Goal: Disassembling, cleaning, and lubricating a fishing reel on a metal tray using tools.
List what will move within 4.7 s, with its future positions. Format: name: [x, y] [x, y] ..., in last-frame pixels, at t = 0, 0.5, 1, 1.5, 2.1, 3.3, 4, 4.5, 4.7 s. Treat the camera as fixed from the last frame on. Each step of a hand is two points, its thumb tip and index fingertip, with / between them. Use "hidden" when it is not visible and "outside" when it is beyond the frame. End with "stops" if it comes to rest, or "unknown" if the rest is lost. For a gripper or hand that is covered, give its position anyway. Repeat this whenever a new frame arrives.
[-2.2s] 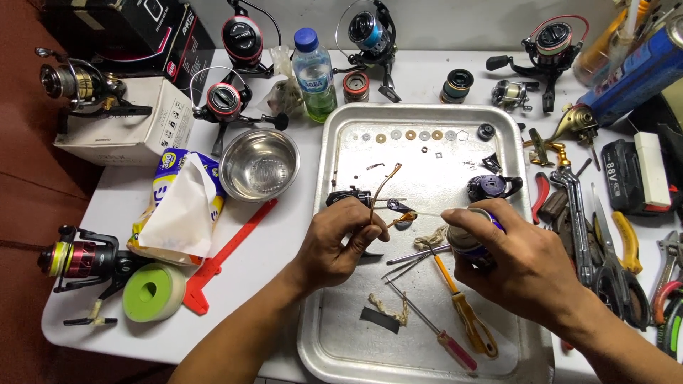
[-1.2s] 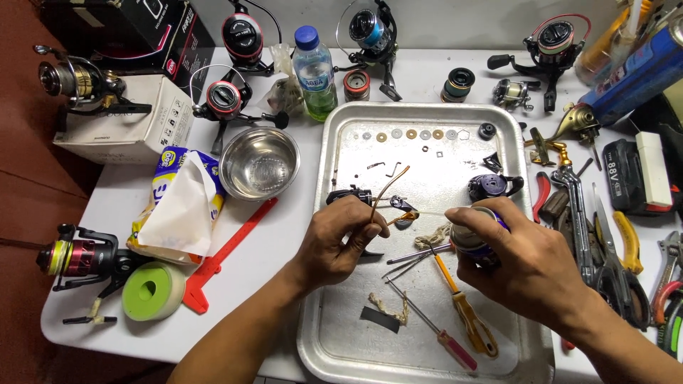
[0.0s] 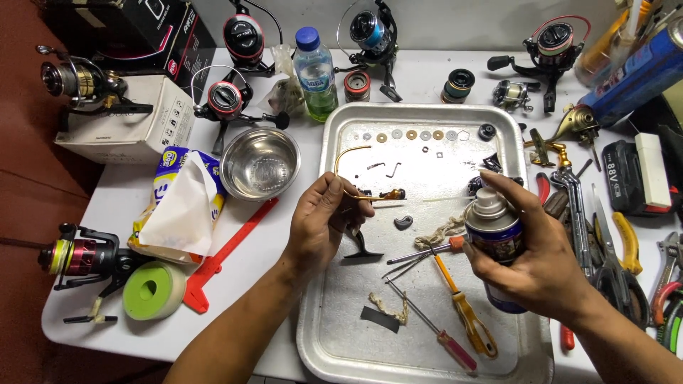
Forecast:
blue WD-40 spray can: [497, 243] [510, 247] [472, 245] [471, 246] [470, 247] [477, 243] [466, 249] stops
gold bail wire with black arm: [350, 192] [361, 194] [367, 204] stops
left hand: [336, 181]/[352, 195] [362, 206]/[376, 214] [373, 219]/[376, 229] [375, 221]/[380, 231] [375, 221]/[380, 230] [372, 217]/[378, 227] [350, 187]/[362, 203] stops
right hand: [467, 253]/[486, 175] [482, 249]/[498, 165] [455, 257]/[454, 211] [460, 257]/[447, 216] [459, 257]/[447, 217] [457, 253]/[458, 207] [447, 268]/[446, 223] [450, 262]/[439, 223] [448, 263]/[439, 223]

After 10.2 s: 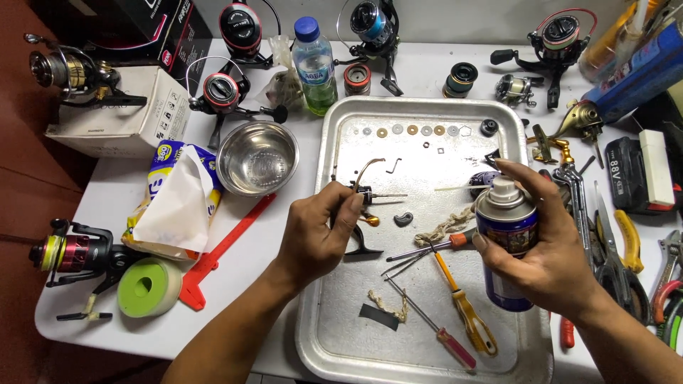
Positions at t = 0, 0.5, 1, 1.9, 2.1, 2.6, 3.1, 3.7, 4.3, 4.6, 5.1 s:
blue WD-40 spray can: [507, 243] [501, 247] [497, 259] [476, 264] [476, 264] [475, 264] [475, 264] [476, 263] [480, 282] [483, 285] [492, 288]
gold bail wire with black arm: [356, 190] [368, 191] [361, 203] [372, 209] [372, 209] [372, 209] [372, 209] [372, 210] [379, 212] [387, 220] [392, 222]
left hand: [358, 200]/[355, 215] [367, 209]/[359, 220] [357, 186]/[367, 205] [369, 194]/[376, 213] [369, 194]/[376, 212] [369, 194]/[376, 213] [368, 194]/[377, 213] [369, 195]/[377, 213] [376, 203]/[387, 223] [386, 210]/[396, 231] [393, 216]/[398, 230]
right hand: [481, 242]/[503, 166] [473, 251]/[485, 173] [471, 278]/[486, 217] [452, 275]/[460, 233] [453, 273]/[459, 233] [451, 274]/[459, 229] [455, 275]/[459, 232] [454, 273]/[459, 230] [460, 286]/[458, 191] [467, 287]/[455, 202] [479, 284]/[460, 201]

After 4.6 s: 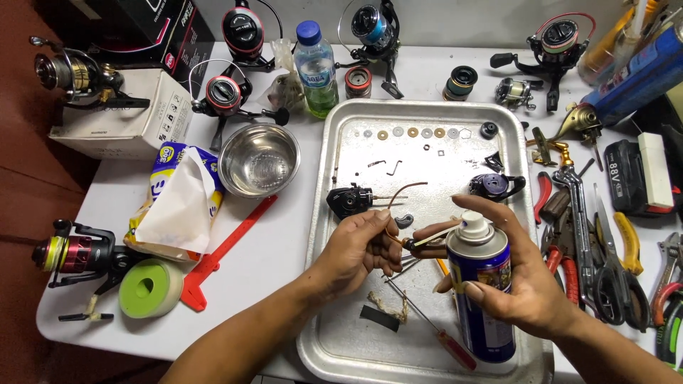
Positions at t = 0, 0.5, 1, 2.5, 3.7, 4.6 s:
blue WD-40 spray can: [482, 286] [491, 289] [513, 295] [471, 258] [471, 254] [503, 258]
gold bail wire with black arm: [387, 222] [392, 224] [397, 225] [373, 233] stops
left hand: [386, 212]/[396, 232] [393, 218]/[398, 231] [406, 249]/[410, 225] [379, 208]/[369, 225] [383, 209]/[369, 227] [364, 200]/[378, 228]
right hand: [466, 288]/[454, 204] [479, 284]/[459, 203] [514, 266]/[469, 191] [447, 269]/[458, 227] [451, 266]/[458, 224] [494, 219]/[510, 161]

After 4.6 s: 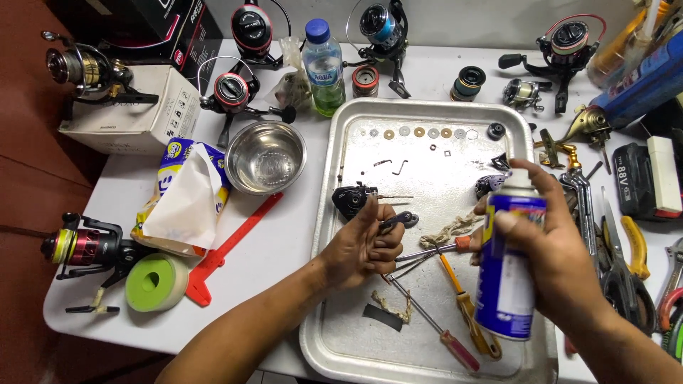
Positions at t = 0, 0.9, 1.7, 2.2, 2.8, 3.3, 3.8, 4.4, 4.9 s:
blue WD-40 spray can: [509, 259] [486, 254] [476, 257] stops
left hand: [371, 198]/[384, 226] [390, 212]/[383, 222] [394, 217]/[385, 223] [391, 213]/[385, 225] [387, 210]/[393, 229] [387, 210]/[398, 229] [389, 208]/[404, 228] stops
right hand: [501, 220]/[518, 162] [457, 262]/[474, 198] [447, 264]/[460, 204] [449, 260]/[462, 201] [449, 263]/[461, 205] [448, 265]/[462, 209] [455, 266]/[464, 212] stops

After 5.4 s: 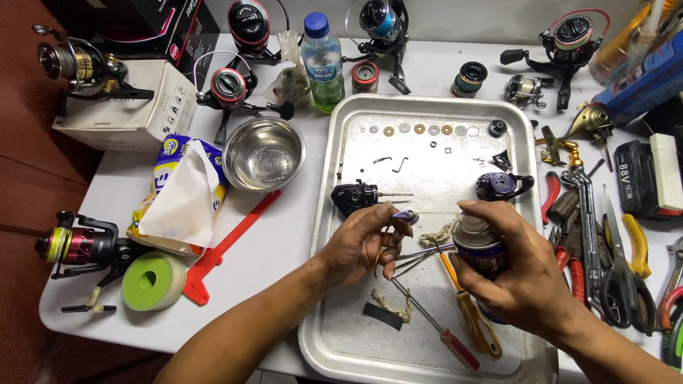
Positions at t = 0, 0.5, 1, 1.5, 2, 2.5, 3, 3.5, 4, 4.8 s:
blue WD-40 spray can: [482, 257] [495, 252] [564, 202] [586, 135] [515, 90] [442, 101] [322, 86] [296, 98] [300, 109] [300, 109]
left hand: [389, 206]/[408, 224] [391, 215]/[403, 232] [383, 207]/[405, 226] [374, 200]/[396, 218] [367, 194]/[394, 213] [371, 203]/[396, 222] [370, 213]/[399, 234] [358, 203]/[397, 224] [357, 200]/[394, 222] [365, 216]/[395, 209]
right hand: [459, 263]/[469, 206] [465, 258]/[495, 190] [562, 189]/[621, 115] [604, 106]/[648, 75] [492, 76]/outside [423, 89]/outside [298, 93]/[311, 34] [276, 105]/[285, 50] [299, 109]/[313, 45] [408, 273]/[402, 266]

